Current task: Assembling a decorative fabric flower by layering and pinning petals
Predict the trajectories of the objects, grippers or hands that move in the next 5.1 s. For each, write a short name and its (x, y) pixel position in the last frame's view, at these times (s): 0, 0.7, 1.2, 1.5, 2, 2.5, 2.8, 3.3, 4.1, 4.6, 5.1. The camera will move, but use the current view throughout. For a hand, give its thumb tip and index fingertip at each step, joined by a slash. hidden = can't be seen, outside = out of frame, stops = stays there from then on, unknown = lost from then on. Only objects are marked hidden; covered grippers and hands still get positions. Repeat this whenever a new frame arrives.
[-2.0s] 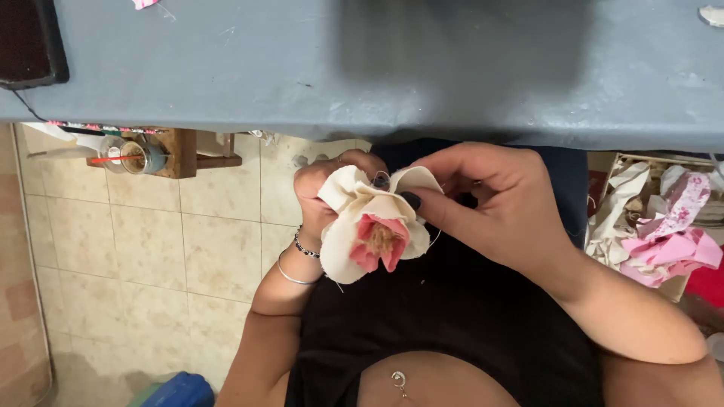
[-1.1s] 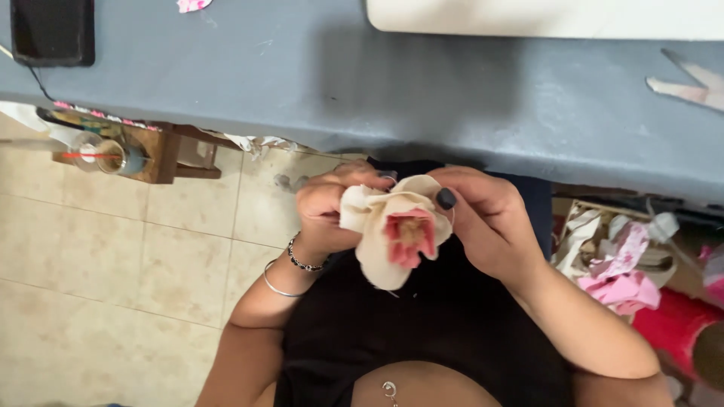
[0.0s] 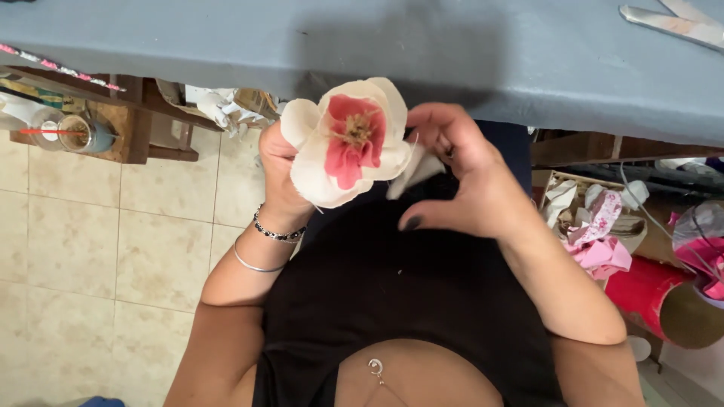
cream and pink fabric flower: (351, 141) (347, 125) (354, 143) (351, 150) (348, 163) (358, 163) (369, 173) (378, 175) (354, 102) (357, 108) (360, 99)
left hand: (350, 153)/(340, 139) (348, 143)/(326, 140) (349, 148)/(338, 127) (341, 141)/(335, 128) (307, 137)/(325, 137) (312, 140)/(306, 160) (356, 155)/(339, 160) (368, 168)/(355, 152) (356, 126)/(340, 130) (352, 127)/(338, 136) (360, 127)/(346, 130)
right hand: (400, 224)/(411, 118) (443, 125)/(427, 117) (422, 110)/(407, 113) (408, 118)/(392, 112) (405, 122)/(382, 121) (417, 105)/(378, 126) (427, 115)/(392, 132) (466, 108)/(405, 100) (396, 130)/(402, 109) (409, 117)/(405, 105) (398, 123)/(395, 97)

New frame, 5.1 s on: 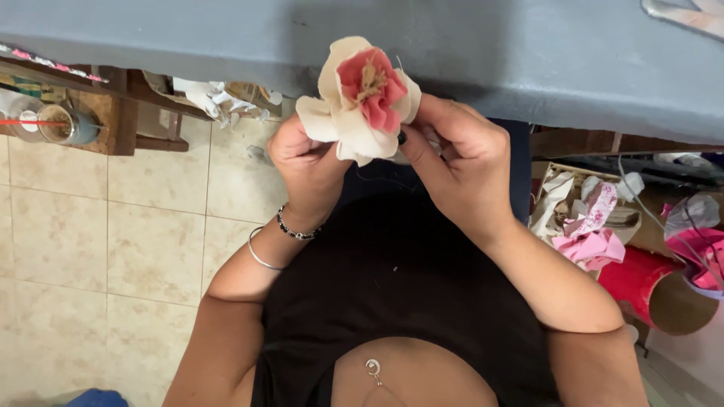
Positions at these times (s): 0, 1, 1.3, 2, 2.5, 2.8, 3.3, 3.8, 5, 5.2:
cream and pink fabric flower: (361, 102) (397, 104) (406, 94) (404, 134) (397, 198) (390, 208) (361, 202) (353, 207) (351, 198) (355, 198)
left hand: (360, 130)/(345, 132) (373, 136)/(364, 133) (369, 132)/(369, 126) (363, 156)/(361, 131) (373, 183)/(374, 166) (373, 195)/(369, 174) (374, 209)/(352, 188) (333, 163)/(373, 172) (325, 161)/(312, 156) (345, 173)/(335, 168)
right hand: (401, 128)/(399, 101) (392, 131)/(415, 143) (396, 130)/(414, 86) (404, 154)/(438, 151) (400, 195)/(410, 178) (392, 190)/(399, 178) (406, 188)/(397, 173) (411, 166)/(403, 156) (408, 155)/(391, 151) (407, 162)/(390, 151)

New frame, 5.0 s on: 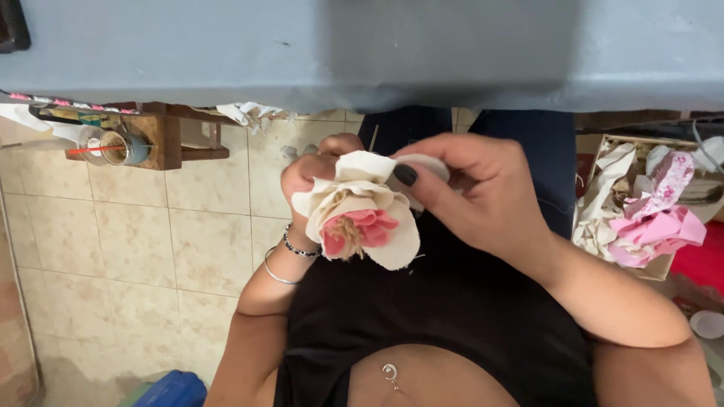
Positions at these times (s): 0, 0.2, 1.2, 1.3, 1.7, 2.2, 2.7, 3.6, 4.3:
cream and pink fabric flower: (358, 213) (360, 214) (345, 177) (344, 169) (348, 156) (354, 189) (382, 163) (370, 160) (378, 162)
left hand: (333, 173)/(322, 167) (352, 184)/(342, 181) (331, 167)/(328, 164) (335, 169)/(330, 161) (341, 162)/(321, 139) (336, 166)/(323, 159) (357, 173)/(348, 158) (374, 169)/(357, 170) (377, 171)/(364, 171)
right hand: (404, 171)/(389, 164) (405, 177)/(388, 165) (397, 195)/(395, 149) (390, 179)/(398, 171) (386, 171)/(390, 161) (405, 192)/(400, 151) (403, 190)/(415, 137) (380, 184)/(383, 171) (384, 191)/(394, 166)

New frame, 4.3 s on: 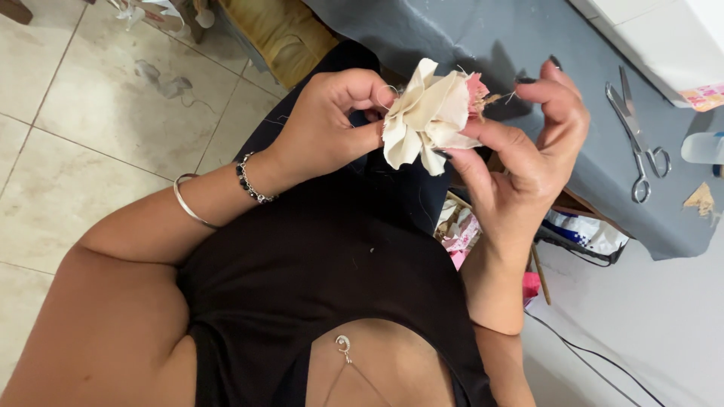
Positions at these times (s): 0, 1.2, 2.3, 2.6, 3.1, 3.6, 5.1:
cream and pink fabric flower: (432, 114) (437, 125) (398, 64) (407, 95) (417, 117) (423, 129) (431, 127)
metal scissors: (633, 131) (633, 131) (612, 134) (661, 146) (538, 186) (534, 189) (541, 183)
left hand: (407, 124)/(395, 119) (410, 125)/(406, 119) (376, 101)/(380, 72) (388, 114)/(379, 97) (390, 130)/(384, 108) (392, 131)/(389, 118) (393, 121)/(392, 114)
right hand: (446, 139)/(462, 122) (475, 202)/(463, 143) (625, 147)/(624, 135) (669, 171)/(661, 146) (520, 186)/(540, 168) (503, 145)/(503, 168) (468, 165)/(501, 145)

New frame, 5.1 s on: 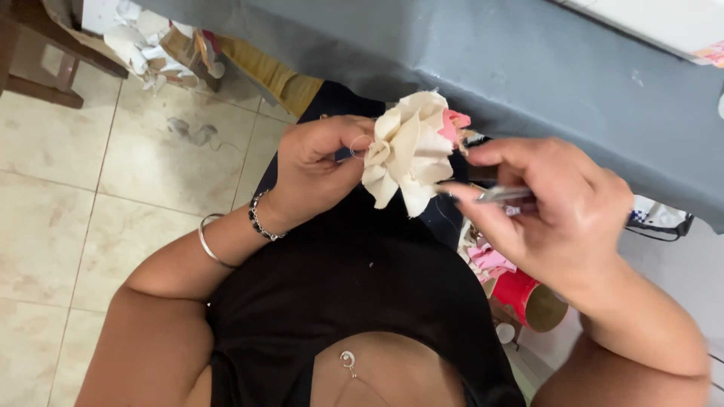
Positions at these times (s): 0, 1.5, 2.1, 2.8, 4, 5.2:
cream and pink fabric flower: (413, 149) (411, 130) (409, 130) (402, 129) (367, 70) (335, 119)
metal scissors: (523, 194) (465, 209) (516, 177) (511, 200) (591, 72) (594, 71)
left hand: (375, 149)/(371, 144) (378, 142)/(371, 136) (372, 135)/(368, 135) (377, 136)/(366, 132) (355, 108)/(362, 86) (315, 129)/(304, 105)
right hand: (448, 186)/(479, 160) (415, 167)/(417, 167) (433, 150)/(455, 142) (410, 222)/(454, 150) (562, 70)/(551, 45) (409, 134)/(403, 127)

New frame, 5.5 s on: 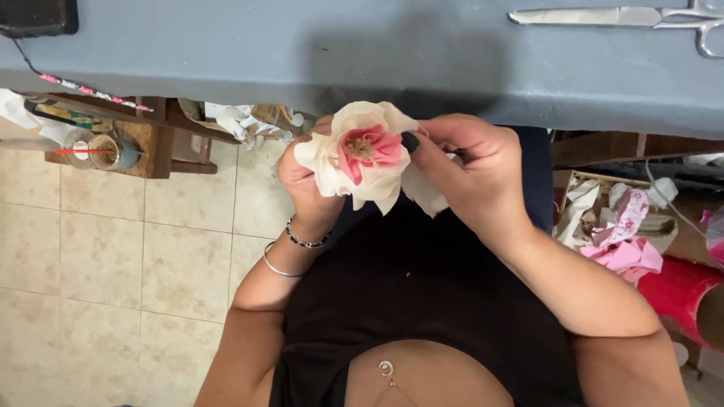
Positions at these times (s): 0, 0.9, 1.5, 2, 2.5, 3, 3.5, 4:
cream and pink fabric flower: (359, 154) (354, 137) (373, 165) (379, 143) (384, 148) (363, 128) (353, 120) (371, 143)
left hand: (347, 158)/(330, 141) (351, 153)/(331, 134) (363, 170)/(349, 165) (371, 158)/(354, 164) (372, 168)/(357, 172) (364, 149)/(343, 157) (355, 144)/(336, 152) (365, 157)/(350, 161)
right hand: (409, 141)/(410, 134) (396, 153)/(396, 147) (421, 160)/(395, 132) (365, 201)/(412, 87) (374, 186)/(411, 94) (409, 152)/(413, 146) (409, 176)/(405, 132) (410, 136)/(415, 137)

